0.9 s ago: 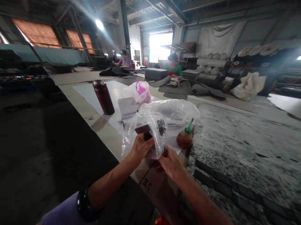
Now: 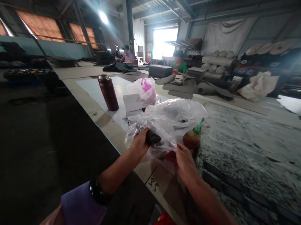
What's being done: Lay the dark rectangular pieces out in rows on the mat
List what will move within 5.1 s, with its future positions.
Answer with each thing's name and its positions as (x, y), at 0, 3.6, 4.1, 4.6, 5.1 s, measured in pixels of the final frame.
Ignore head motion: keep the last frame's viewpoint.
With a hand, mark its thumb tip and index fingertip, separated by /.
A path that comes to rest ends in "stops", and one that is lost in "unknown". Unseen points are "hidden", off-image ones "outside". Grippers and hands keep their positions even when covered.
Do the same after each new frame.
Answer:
clear plastic bag: (150, 134) (144, 131) stops
stack of dark rectangular pieces: (151, 137) (207, 212) (191, 191) (190, 181) (186, 180)
dark rectangular piece: hidden hidden (223, 196) (212, 196) (212, 185)
left hand: (149, 125)/(152, 126) outside (206, 191)/(202, 190) (206, 177)/(200, 178) (201, 175)/(197, 179)

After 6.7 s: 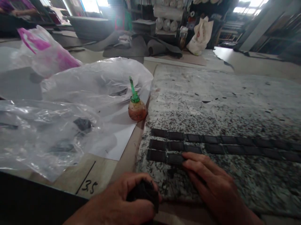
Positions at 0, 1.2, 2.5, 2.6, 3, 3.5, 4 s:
stack of dark rectangular pieces: hidden (180, 196) (177, 192) (179, 193) (202, 204) (219, 208) (209, 202)
right hand: (191, 170)/(183, 167) (196, 193)/(188, 192) (215, 173)/(203, 166) (217, 173)/(203, 167) (220, 211)/(208, 200) (234, 205)/(231, 203) (244, 162)/(236, 159)

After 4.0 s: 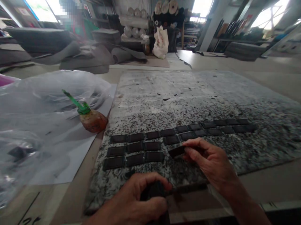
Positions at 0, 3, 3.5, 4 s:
dark rectangular piece: (177, 151) (171, 149) (171, 149) hidden
eyeglasses with dark arms: hidden hidden (148, 166) (58, 196)
left hand: (163, 204)/(170, 193) (165, 198)/(167, 187) unknown

